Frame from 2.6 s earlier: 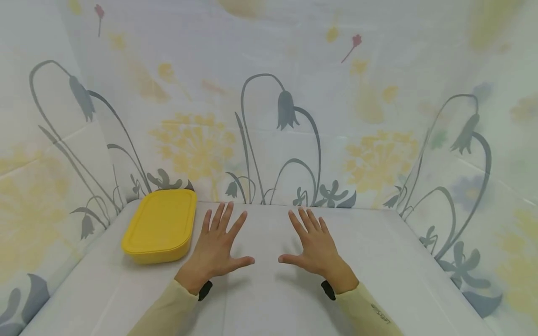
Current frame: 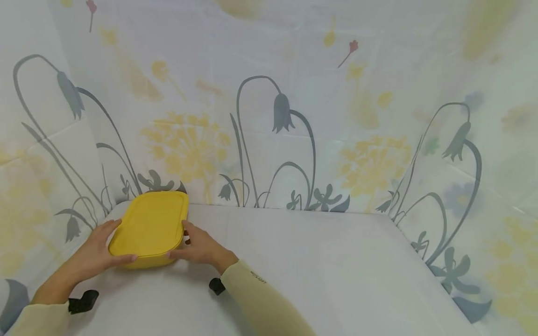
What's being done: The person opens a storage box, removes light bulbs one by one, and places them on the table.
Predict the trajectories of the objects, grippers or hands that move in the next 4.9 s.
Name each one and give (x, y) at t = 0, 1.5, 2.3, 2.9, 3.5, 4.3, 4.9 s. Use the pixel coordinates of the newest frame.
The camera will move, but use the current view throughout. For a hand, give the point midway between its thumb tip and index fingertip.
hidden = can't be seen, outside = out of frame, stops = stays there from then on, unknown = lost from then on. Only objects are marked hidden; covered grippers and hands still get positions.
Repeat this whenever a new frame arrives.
yellow storage box: (150, 262) (154, 262) (186, 263) (207, 262) (225, 262) (245, 264) (254, 265)
yellow box lid: (151, 224) (157, 224) (185, 226) (208, 225) (225, 225) (245, 226) (254, 228)
left hand: (133, 236) (139, 239) (168, 241) (191, 239) (210, 239) (231, 240) (239, 241)
right hand: (177, 236) (183, 238) (213, 236) (234, 233) (251, 233) (270, 236) (278, 237)

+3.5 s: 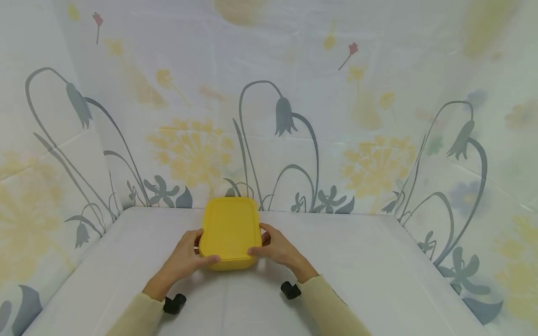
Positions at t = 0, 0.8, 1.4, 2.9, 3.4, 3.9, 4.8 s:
yellow storage box: (230, 264) (251, 266) (261, 267) stops
yellow box lid: (230, 228) (250, 229) (258, 230) stops
left hand: (216, 242) (236, 243) (244, 244) stops
right hand: (256, 236) (274, 239) (283, 240) stops

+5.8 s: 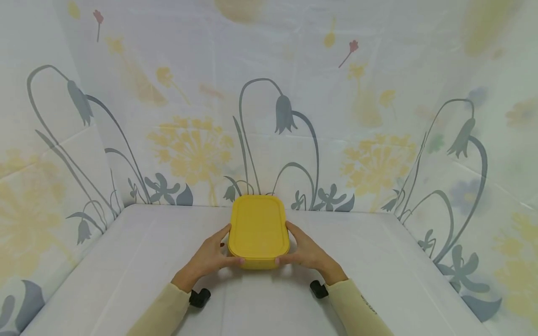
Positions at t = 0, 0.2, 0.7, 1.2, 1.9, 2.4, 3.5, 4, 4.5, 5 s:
yellow box lid: (259, 227) (259, 227) (259, 225) (257, 223) (248, 221) (235, 219) (199, 222) (187, 224) (179, 224) (170, 229)
left hand: (240, 241) (241, 241) (241, 241) (240, 239) (229, 237) (216, 236) (179, 239) (167, 242) (160, 241) (150, 246)

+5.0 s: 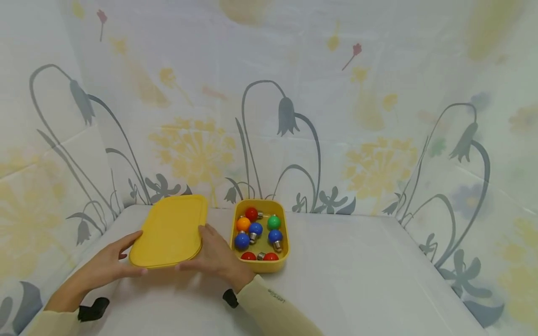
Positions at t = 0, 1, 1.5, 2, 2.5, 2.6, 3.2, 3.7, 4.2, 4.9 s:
left hand: (151, 248) (153, 250) (154, 251) (156, 253) (155, 256) (154, 256) (162, 248) (183, 233) (199, 232) (225, 234)
right hand: (188, 244) (188, 245) (191, 247) (194, 251) (197, 251) (198, 251) (196, 250) (199, 241) (216, 231) (256, 225)

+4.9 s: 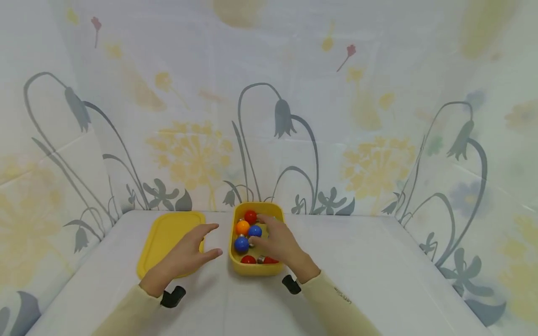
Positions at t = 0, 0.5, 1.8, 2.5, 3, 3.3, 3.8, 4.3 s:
blue light bulb: (255, 232) (255, 232) (255, 232) (255, 232) (254, 237) (255, 238) (256, 232) (274, 219)
left hand: (224, 237) (232, 240) (242, 245) stops
right hand: (255, 227) (269, 229) (258, 229) (253, 232) (254, 236) (254, 236) (256, 229) (274, 216)

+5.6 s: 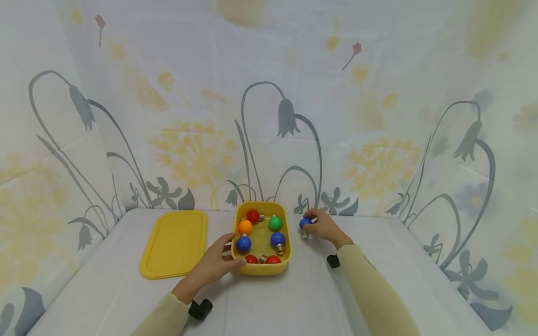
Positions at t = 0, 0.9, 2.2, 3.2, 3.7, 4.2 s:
blue light bulb: (304, 226) (304, 228) hidden (293, 229) stops
right hand: (306, 222) (307, 220) (273, 242) (269, 257) stops

